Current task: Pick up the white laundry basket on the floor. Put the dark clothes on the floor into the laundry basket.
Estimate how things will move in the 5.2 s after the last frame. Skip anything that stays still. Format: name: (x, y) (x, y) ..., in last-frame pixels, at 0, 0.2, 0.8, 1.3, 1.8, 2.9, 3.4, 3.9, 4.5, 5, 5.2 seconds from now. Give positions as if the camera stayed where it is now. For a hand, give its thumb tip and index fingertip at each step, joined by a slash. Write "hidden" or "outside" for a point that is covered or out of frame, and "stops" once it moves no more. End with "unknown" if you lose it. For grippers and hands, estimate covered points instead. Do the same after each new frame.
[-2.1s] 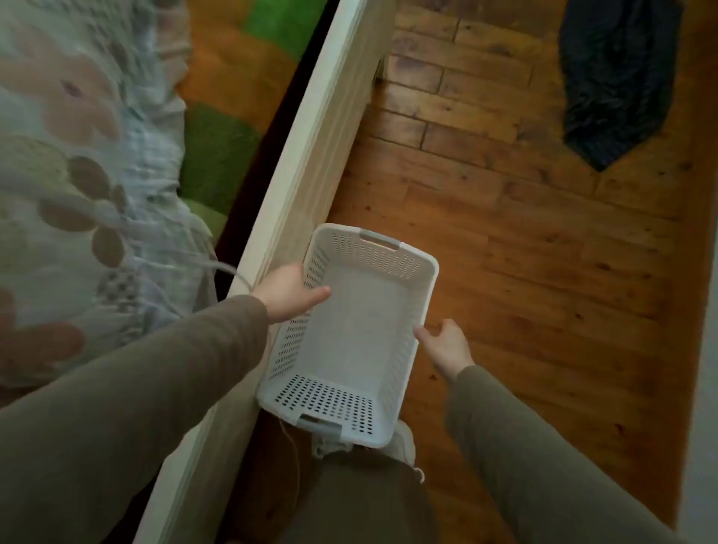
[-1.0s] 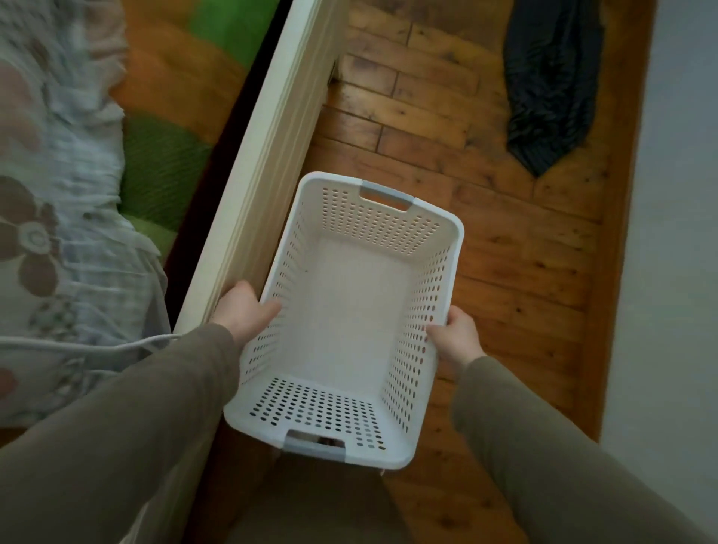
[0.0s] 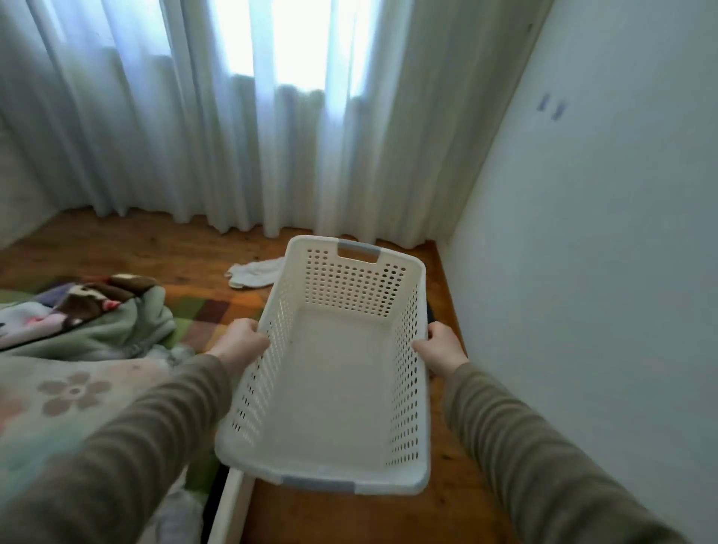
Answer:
white laundry basket: (334, 368) (333, 331) (397, 215) (403, 183) (391, 148) (388, 143) (380, 164) (370, 227) (357, 274) (359, 286) (362, 286)
left hand: (265, 339)/(270, 341) (259, 295)/(261, 294) (319, 176)/(326, 178) (338, 141)/(347, 142) (340, 115)/(344, 119) (359, 134)/(363, 121) (359, 153)/(356, 149) (353, 221)/(352, 211) (343, 265)/(342, 258) (347, 277)/(346, 268) (350, 279)/(348, 270)
right hand: (412, 339)/(412, 336) (415, 298)/(417, 297) (464, 188)/(466, 194) (460, 154)/(457, 165) (444, 126)/(443, 138) (420, 143)/(419, 147) (408, 172)/(407, 176) (393, 234)/(391, 236) (377, 274)/(376, 276) (382, 290)/(379, 291) (389, 298)/(391, 298)

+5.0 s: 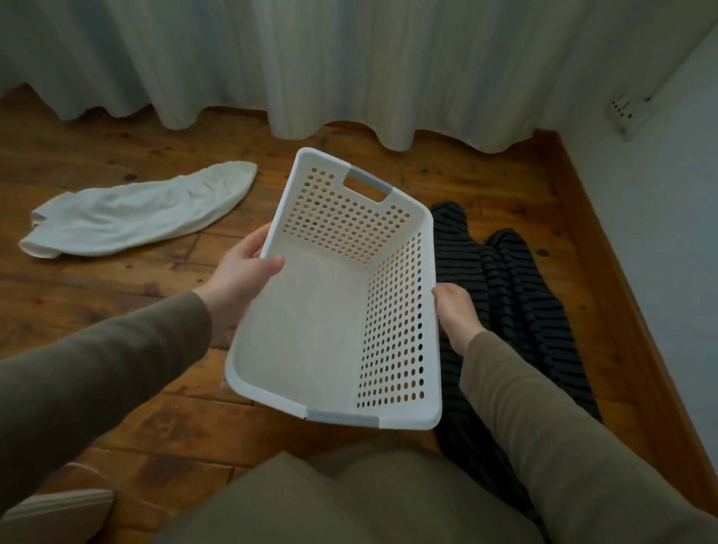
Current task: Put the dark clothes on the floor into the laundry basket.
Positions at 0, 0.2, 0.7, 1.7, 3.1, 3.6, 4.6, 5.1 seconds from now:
white laundry basket: (341, 295) (349, 302) (361, 301) (375, 310) (371, 305) (365, 303) (374, 307) (363, 306)
dark striped garment: (510, 331) (510, 331) (510, 331) (504, 324) (425, 311) (427, 322) (409, 344) (382, 346)
left hand: (290, 259)/(289, 217) (302, 267)/(300, 225) (324, 264)/(318, 220) (364, 258)/(359, 214) (366, 260)/(363, 218) (359, 261)/(356, 218) (374, 259)/(374, 215) (341, 259)/(339, 217)
right hand: (434, 291)/(423, 297) (454, 317)/(460, 310) (468, 445)/(514, 423) (519, 275)/(513, 263) (464, 268)/(473, 260) (355, 383)/(354, 370) (444, 286)/(447, 274) (358, 310)/(362, 293)

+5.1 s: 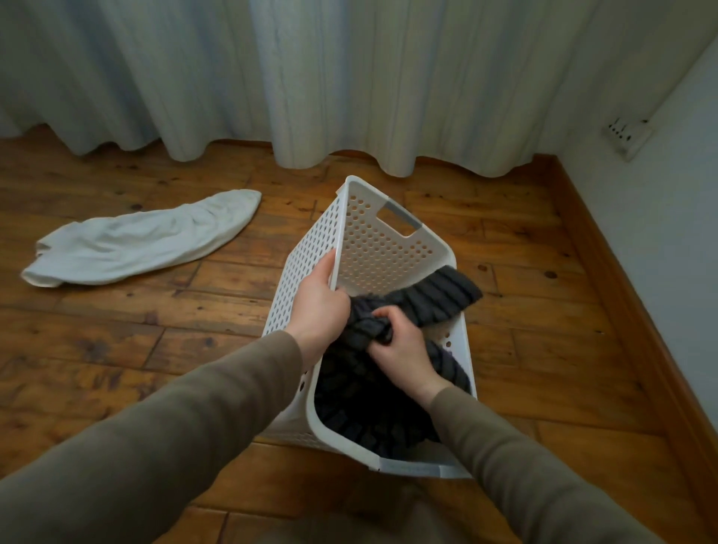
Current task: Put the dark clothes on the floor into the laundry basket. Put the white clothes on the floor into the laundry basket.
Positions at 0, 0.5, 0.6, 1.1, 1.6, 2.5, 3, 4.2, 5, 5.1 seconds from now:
white laundry basket: (366, 332) (365, 333) (361, 333) (349, 313) (350, 73) hidden hidden hidden outside outside
dark striped garment: (387, 376) (1, 346) stops
left hand: (342, 283)/(340, 240) (327, 291)/(328, 241) (320, 297)/(319, 243) (277, 275)/(274, 241) outside unknown
right hand: (361, 337)/(365, 319) (416, 299)/(438, 283) (442, 308)/(469, 295) (423, 296)/(420, 296) (492, 37)/(475, 66) unknown

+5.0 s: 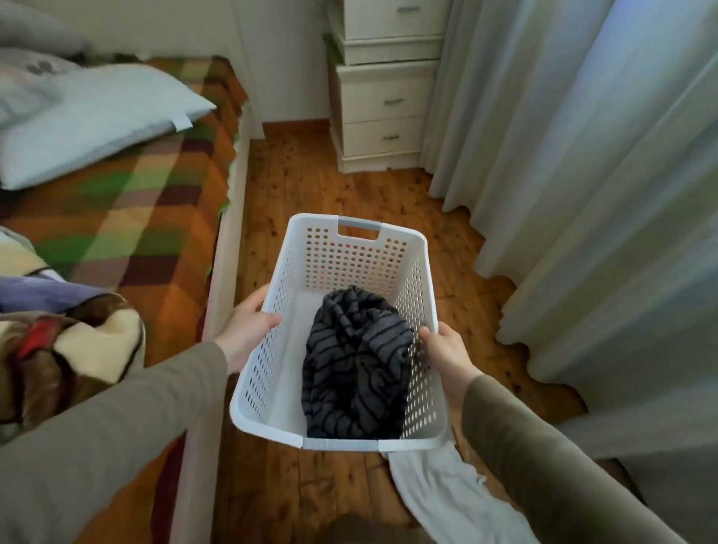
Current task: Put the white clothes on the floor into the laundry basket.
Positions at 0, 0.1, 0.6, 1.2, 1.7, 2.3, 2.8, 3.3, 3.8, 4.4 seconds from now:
white laundry basket: (346, 337) (343, 348) (336, 376) (338, 388) (341, 390) (358, 399) (358, 401) stops
white garment: (451, 496) (451, 496) (451, 496) (451, 496) (451, 496) (436, 443) (409, 374) (371, 391) (374, 389) (348, 370)
left hand: (278, 317)/(283, 284) (286, 331)/(292, 302) (301, 360)/(307, 337) (305, 372)/(312, 348) (311, 372)/(319, 346) (329, 374)/(342, 349) (331, 373)/(341, 345) (338, 376)/(351, 349) stops
right hand: (422, 329)/(416, 328) (412, 345)/(406, 341) (384, 381)/(384, 376) (391, 394)/(383, 396) (403, 457)/(421, 430) (422, 429)/(426, 428) (404, 375)/(396, 368) (399, 396)/(399, 390) (405, 418)/(405, 417) (347, 397)/(350, 377)

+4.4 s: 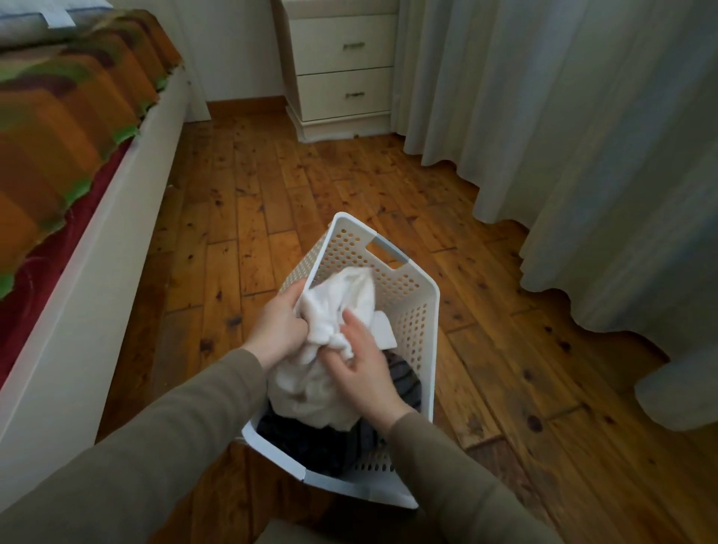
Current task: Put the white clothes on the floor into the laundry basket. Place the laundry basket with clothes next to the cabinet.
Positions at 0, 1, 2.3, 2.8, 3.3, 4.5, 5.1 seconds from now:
white laundry basket: (348, 361) (329, 359) outside hidden hidden hidden outside
white garment: (325, 348) outside stops
left hand: (308, 313)/(317, 276) (279, 317)/(290, 277) outside unknown
right hand: (317, 347)/(320, 318) (397, 379)/(401, 369) outside unknown

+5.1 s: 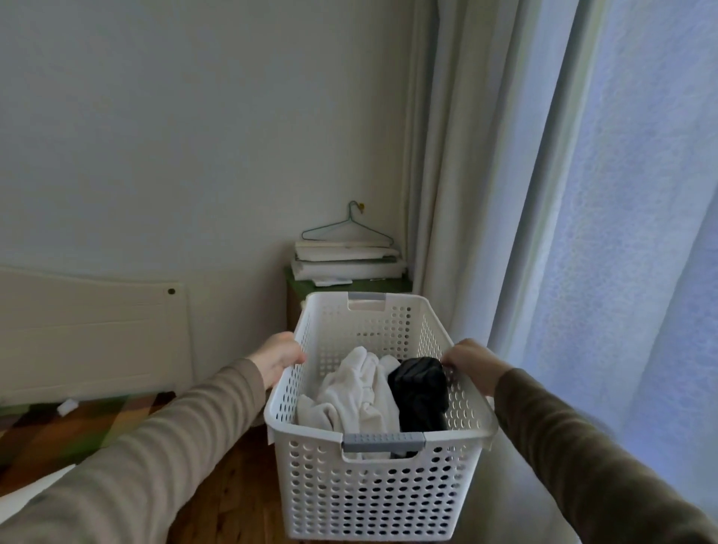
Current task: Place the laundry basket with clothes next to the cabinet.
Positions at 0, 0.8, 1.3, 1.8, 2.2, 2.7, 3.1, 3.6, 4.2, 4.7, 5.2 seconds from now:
white laundry basket: (376, 415) (368, 363) (382, 360) (372, 377) (366, 422) (357, 486) (352, 515) (351, 531) (347, 534) (349, 522) (352, 501)
left hand: (300, 359)/(303, 344) (330, 325)/(337, 316) (353, 331)/(360, 324) (351, 353)/(363, 347) (348, 398)/(360, 391) (337, 460)/(349, 452) (333, 488)/(344, 478) (329, 500)/(340, 492) (310, 516)/(313, 512) (303, 505)/(299, 513) (308, 482)/(305, 489)
right hand: (449, 364)/(446, 366) (425, 347)/(420, 347) (430, 354)/(425, 354) (409, 390)/(410, 391) (397, 444)/(396, 446) (377, 512)/(382, 520) outside outside outside outside (352, 533)/(357, 532)

